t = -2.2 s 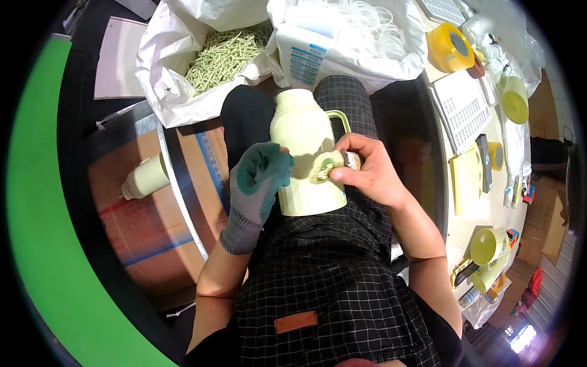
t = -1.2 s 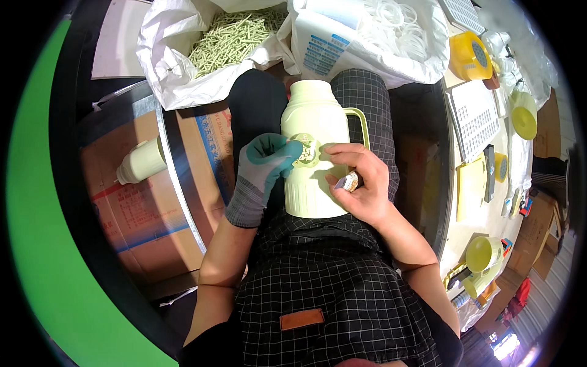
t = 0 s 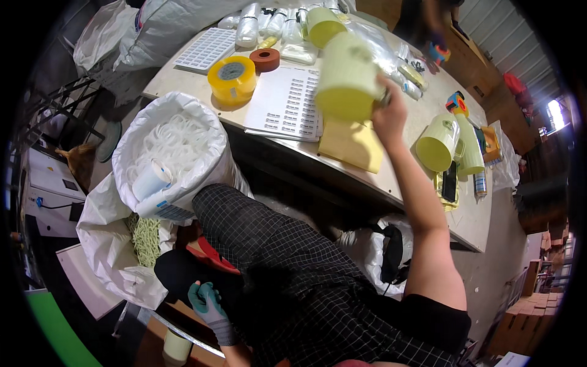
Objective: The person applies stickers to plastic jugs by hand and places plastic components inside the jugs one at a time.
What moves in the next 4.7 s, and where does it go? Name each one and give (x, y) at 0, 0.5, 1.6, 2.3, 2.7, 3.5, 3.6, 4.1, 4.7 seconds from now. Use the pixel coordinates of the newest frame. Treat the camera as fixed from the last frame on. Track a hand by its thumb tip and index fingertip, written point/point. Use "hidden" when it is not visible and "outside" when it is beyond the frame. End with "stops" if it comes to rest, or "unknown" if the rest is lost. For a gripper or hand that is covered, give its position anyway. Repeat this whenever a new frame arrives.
pale green plastic jug: (349, 75) (390, 51) stops
small knife with wrapped handle: (309, 220) (357, 154) (320, 199) (340, 202) (376, 154) (392, 150) stops
empty yellow backing sheet: (351, 144) (353, 137) (303, 207) hidden hidden hidden hidden hidden hidden
left hand: (206, 286)/(198, 280) (214, 284)/(207, 279) (221, 285)/(215, 283) (224, 283)/(217, 281) (226, 280)/(220, 279) (230, 281)/(224, 280) stops
right hand: (376, 97)/(379, 78) (345, 161)/(356, 144) (315, 201)/(316, 197) (329, 200)/(332, 192) (360, 162)/(373, 143) (324, 144)/(329, 130) (307, 141)/(309, 125) (313, 115)/(316, 114) (304, 126)/(306, 115)

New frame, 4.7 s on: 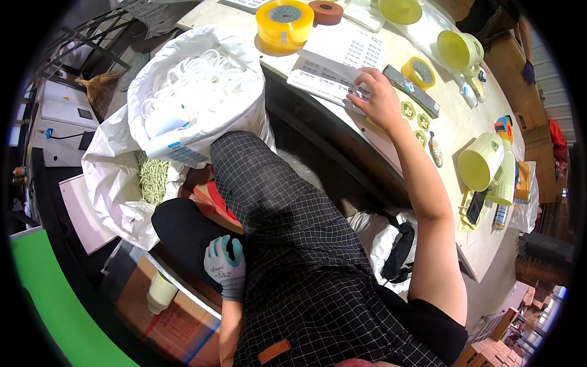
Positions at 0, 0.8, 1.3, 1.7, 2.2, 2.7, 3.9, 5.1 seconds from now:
stack of white label sheets: (338, 66) (342, 63) (346, 61) (350, 63) (343, 64) stops
left hand: (234, 241)/(228, 238) (302, 93)/(284, 67) (305, 57)/(294, 43) (293, 77)/(275, 55) (295, 98)/(286, 69) (294, 98)/(285, 74) (294, 91)/(288, 68) (297, 83)/(290, 79)
right hand: (354, 93)/(359, 83) (352, 99)/(357, 86) (352, 97)/(360, 82) (377, 77)/(380, 72) (367, 86)/(368, 81) (366, 113)/(357, 87) (364, 101)/(362, 91) (364, 80)/(370, 80)

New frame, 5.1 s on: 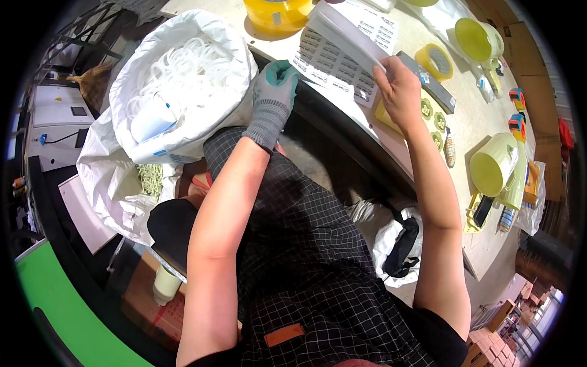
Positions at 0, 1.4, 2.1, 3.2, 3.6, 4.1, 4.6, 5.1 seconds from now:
left hand: (295, 69)/(288, 64) (308, 67)/(306, 74) (308, 73)/(304, 74) (340, 93)/(340, 65) (343, 97)/(347, 67) (349, 101)/(352, 73) (358, 92)/(356, 75) (179, 260)/(171, 265)
right hand: (373, 68)/(380, 67) (365, 78)/(372, 74) (356, 94)/(363, 87) (375, 29)/(379, 19) (362, 16)/(363, 8) (353, 18)/(360, 4) (312, 17)/outside (248, 193)/(228, 183)

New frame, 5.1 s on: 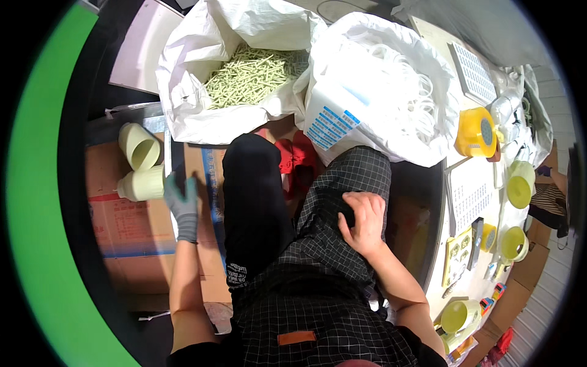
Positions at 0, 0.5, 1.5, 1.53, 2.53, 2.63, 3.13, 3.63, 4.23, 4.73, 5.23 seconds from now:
pale green plastic jug: (143, 184) (150, 182) (317, 276) (312, 275) (205, 118) (219, 101) (321, 253) (333, 222) (337, 218) (340, 235) (326, 249)
left hand: (188, 183)/(174, 178) (162, 173)/(161, 203) (293, 279)/(259, 237) (297, 282)/(261, 233) (231, 148)/(108, 138) (245, 141)/(144, 98) (322, 276)/(314, 237) (334, 263)/(333, 223) (338, 262)/(336, 215) (337, 265)/(342, 226) (323, 267)/(327, 229)
right hand: (344, 212)/(348, 194) (348, 211)/(348, 197) (299, 280)/(333, 222) (294, 282)/(325, 226) (211, 153)/(191, 93) (225, 139)/(202, 84) (379, 86)/(387, 66) (335, 67)/(332, 45) (337, 69)/(333, 48) (391, 82)/(394, 64) (400, 115)/(401, 83)

